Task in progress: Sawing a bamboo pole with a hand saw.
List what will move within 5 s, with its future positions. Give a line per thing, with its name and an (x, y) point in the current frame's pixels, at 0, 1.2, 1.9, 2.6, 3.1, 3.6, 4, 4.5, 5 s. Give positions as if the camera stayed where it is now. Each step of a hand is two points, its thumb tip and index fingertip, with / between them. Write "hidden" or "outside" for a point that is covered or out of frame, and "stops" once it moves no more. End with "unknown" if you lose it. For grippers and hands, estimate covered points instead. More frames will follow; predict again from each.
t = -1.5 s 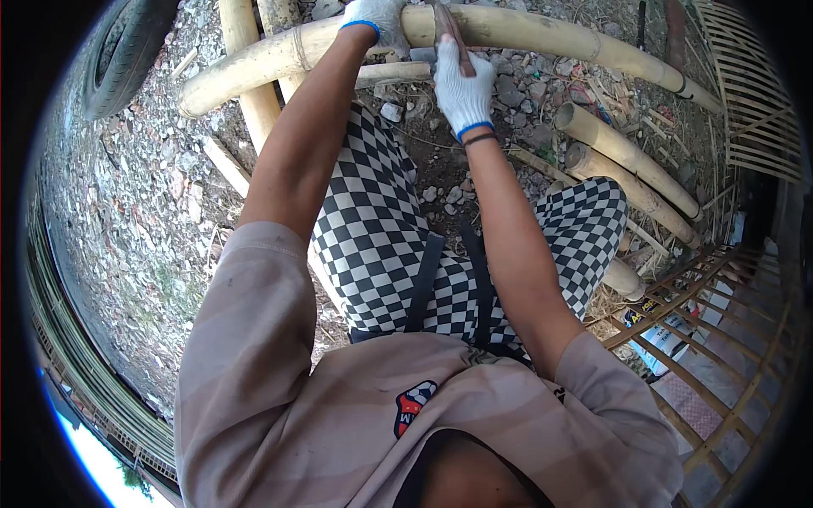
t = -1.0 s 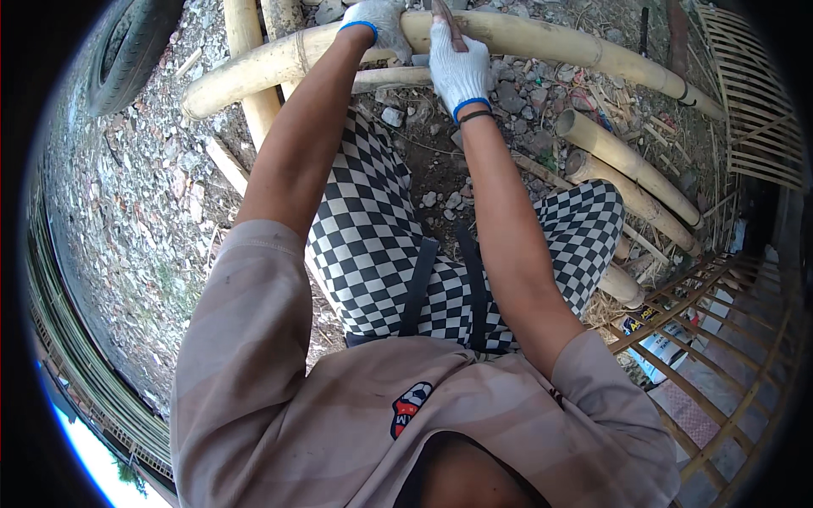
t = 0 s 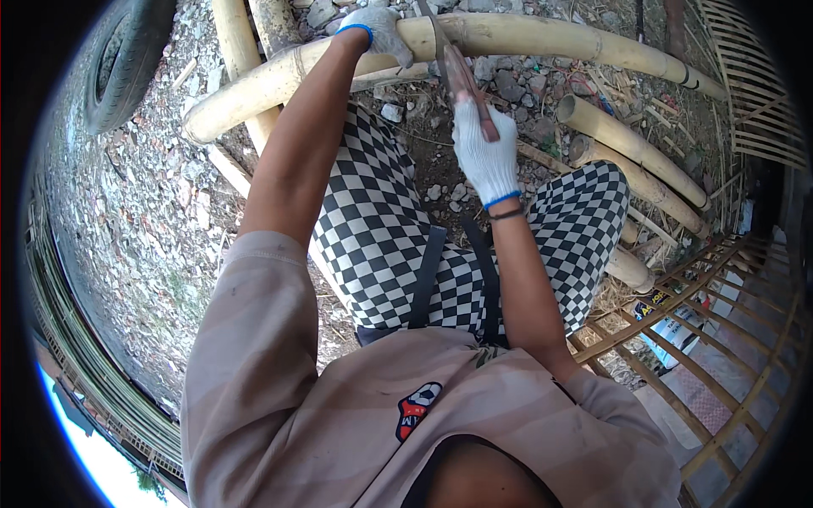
hand saw with wooden handle: (451, 61) (444, 28) (432, 40) (431, 29) (443, 31) (444, 31) (451, 27) (451, 29) (442, 29)
long thick bamboo pole: (460, 34) (471, 26) (463, 35) (455, 36) (468, 38) (468, 38) (476, 43) (479, 45) (470, 42)
left hand: (401, 59)/(393, 24) (407, 55)/(407, 18) outside (185, 100)/(184, 117) (193, 96)/(195, 108) (201, 96)/(203, 96) (199, 110)/(207, 104) (215, 81)/(180, 94) (409, 76)/(403, 35)
right hand: (457, 93)/(450, 110) (436, 75)/(438, 78) (421, 101)/(430, 96) (426, 89)/(435, 90) (442, 85)/(442, 94) (440, 87)/(443, 96) (453, 67)/(453, 87) (451, 86)/(450, 96) (440, 96)/(444, 99)

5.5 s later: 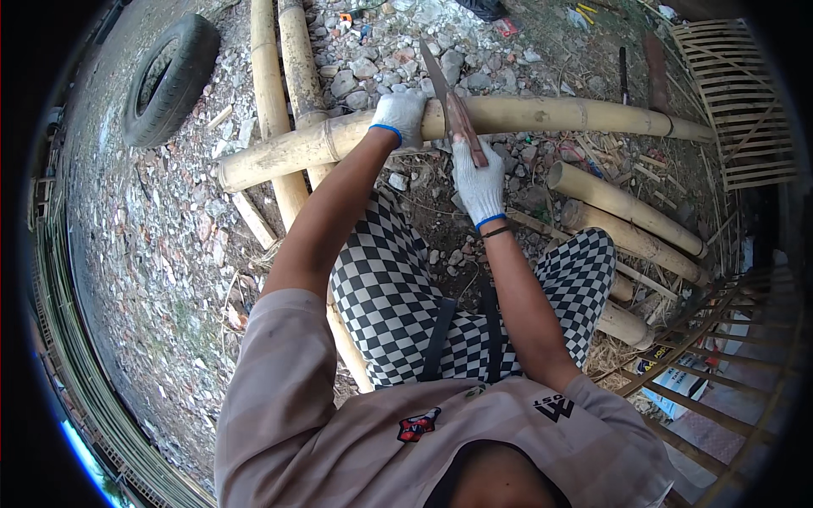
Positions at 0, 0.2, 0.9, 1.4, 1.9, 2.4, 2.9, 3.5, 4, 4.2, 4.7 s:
hand saw with wooden handle: (448, 99) (456, 98) (473, 178) (461, 147) (491, 130) (469, 129) (461, 163) (469, 105) (462, 156) (452, 110) (463, 151)
long thick bamboo pole: (467, 114) (474, 116) (459, 120) (459, 114) (475, 124) (464, 121) (447, 114) (482, 107) (465, 108) (472, 111) (465, 113)
left hand: (416, 137)/(418, 103) (426, 140)/(423, 98) (417, 146)/(413, 111) (425, 144)/(419, 108) (441, 135)/(437, 104) (425, 135)/(422, 110) (413, 137)/(409, 112) (442, 129)/(438, 101) (423, 132)/(420, 100) (423, 135)/(420, 102) (433, 99)/(409, 79)
right hand: (454, 137)/(453, 146) (464, 130)/(465, 148) (497, 217)/(482, 238) (473, 175)/(467, 195) (475, 115)/(468, 143) (464, 133)/(460, 151) (476, 204)/(473, 225) (475, 129)/(475, 150) (469, 196)/(463, 217) (453, 139)/(456, 164) (473, 190)/(466, 214)

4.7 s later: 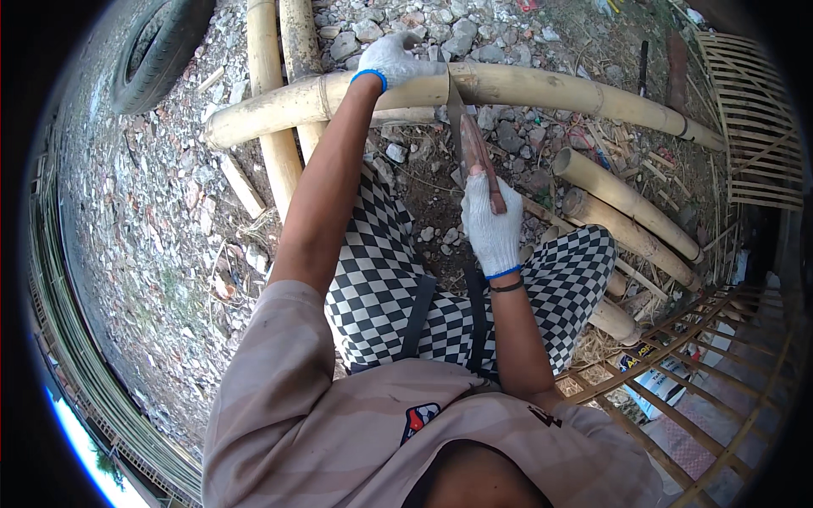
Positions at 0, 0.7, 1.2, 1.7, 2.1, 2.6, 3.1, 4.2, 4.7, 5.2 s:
hand saw with wooden handle: (465, 127) (465, 132) (487, 143) (489, 147) (471, 154) (480, 103) (487, 67) (503, 56) (482, 70) (494, 94)
long thick bamboo pole: (470, 84) (475, 81) (477, 44) (474, 49) (466, 61) (483, 61) (496, 58) (511, 54) (494, 65) (496, 60)
left hand: (436, 67)/(413, 44) (337, 85)/(356, 70) (323, 39)/(345, 27) (315, 53)/(337, 33) (313, 58)/(331, 47) (329, 56)/(351, 46) (345, 38)/(362, 36) (369, 27)/(380, 43) (336, 54)/(353, 43) (329, 47)/(348, 41)
right hand: (472, 170)/(462, 194) (467, 182)/(461, 196) (500, 205)/(482, 224) (514, 211)/(489, 216) (495, 209)/(476, 216) (494, 143)/(480, 162) (490, 107)/(481, 131) (503, 79)/(492, 105) (487, 98)/(480, 125) (506, 172)/(488, 189)

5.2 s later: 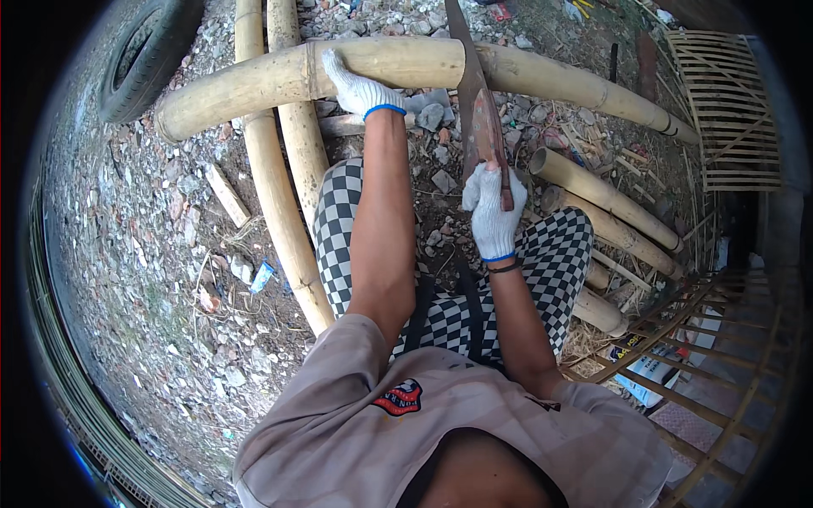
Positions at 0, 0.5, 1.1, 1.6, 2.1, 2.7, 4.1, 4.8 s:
hand saw with wooden handle: (476, 91) (475, 151) (474, 83) (499, 53) (480, 48) (468, 63) (448, 69) (486, 139)
long thick bamboo pole: (475, 65) (465, 67) (479, 67) (486, 45) (482, 56) (480, 77) (469, 89) (475, 82)
left hand: (322, 51)/(337, 48) (315, 59)/(331, 56) (331, 45)/(345, 59) (339, 40)/(351, 25) (338, 44)/(344, 36) (346, 54)/(352, 80) (387, 110)/(390, 68) (389, 109)/(394, 73)
right hand: (490, 162)/(473, 181) (498, 206)/(479, 224) (484, 121)/(473, 148) (526, 64)/(519, 104) (486, 79)/(482, 107) (472, 102)/(469, 115) (448, 92)/(456, 107) (491, 199)/(487, 211)

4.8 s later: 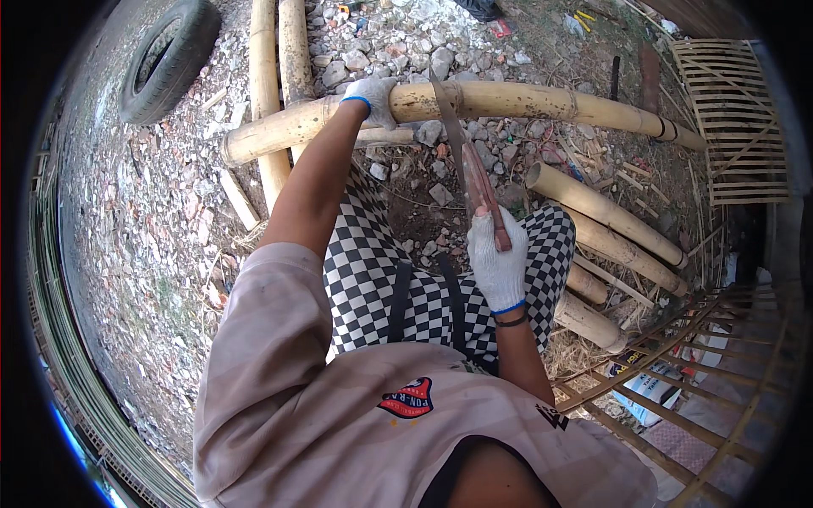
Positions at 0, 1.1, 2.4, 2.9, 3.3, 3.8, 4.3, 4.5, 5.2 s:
hand saw with wooden handle: (466, 152) (455, 148) (444, 78) (447, 60) (448, 96) (459, 83) (451, 122) (452, 126) (440, 102)
long thick bamboo pole: (470, 99) (457, 100) (458, 96) (470, 87) (464, 96) (476, 93) (457, 93) (455, 91) (456, 116)
left hand: (389, 126)/(395, 92) (388, 125)/(393, 92) (388, 126)/(394, 91) (394, 114)/(398, 76) (400, 119)/(402, 81) (401, 117)/(403, 82) (390, 118)/(395, 82) (391, 113)/(397, 76) (395, 140)/(401, 104)
right hand: (470, 209)/(469, 221) (465, 183)/(460, 196) (466, 128)/(451, 139) (449, 98)/(448, 106) (459, 143)/(463, 149) (461, 133)/(464, 143) (464, 178)/(466, 181) (465, 166)/(465, 173) (443, 145)/(447, 151)

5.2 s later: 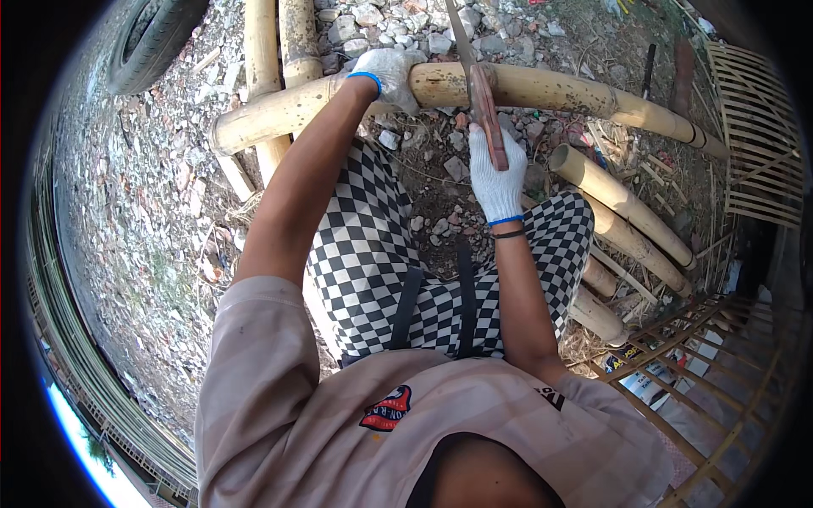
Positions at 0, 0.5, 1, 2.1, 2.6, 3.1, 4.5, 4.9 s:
hand saw with wooden handle: (474, 71) (477, 44) (488, 56) (501, 144) (492, 110) (496, 48) (498, 88) (497, 95)
long thick bamboo pole: (485, 85) (486, 60) (494, 76) (488, 70) (490, 67) (507, 68) (498, 66) (497, 62)
left hand: (414, 105)/(423, 65) (408, 75)/(410, 41) (417, 101)/(416, 60) (412, 94)/(420, 53) (415, 87)/(424, 48) (425, 84)/(437, 46) (420, 77)/(421, 44) (419, 75)/(417, 36)
right hand: (473, 121)/(476, 127) (469, 105)/(472, 106) (491, 112)/(489, 117) (505, 205)/(507, 202) (497, 158)/(500, 160) (498, 101)/(499, 110) (496, 147)/(495, 153) (502, 157)/(501, 161)

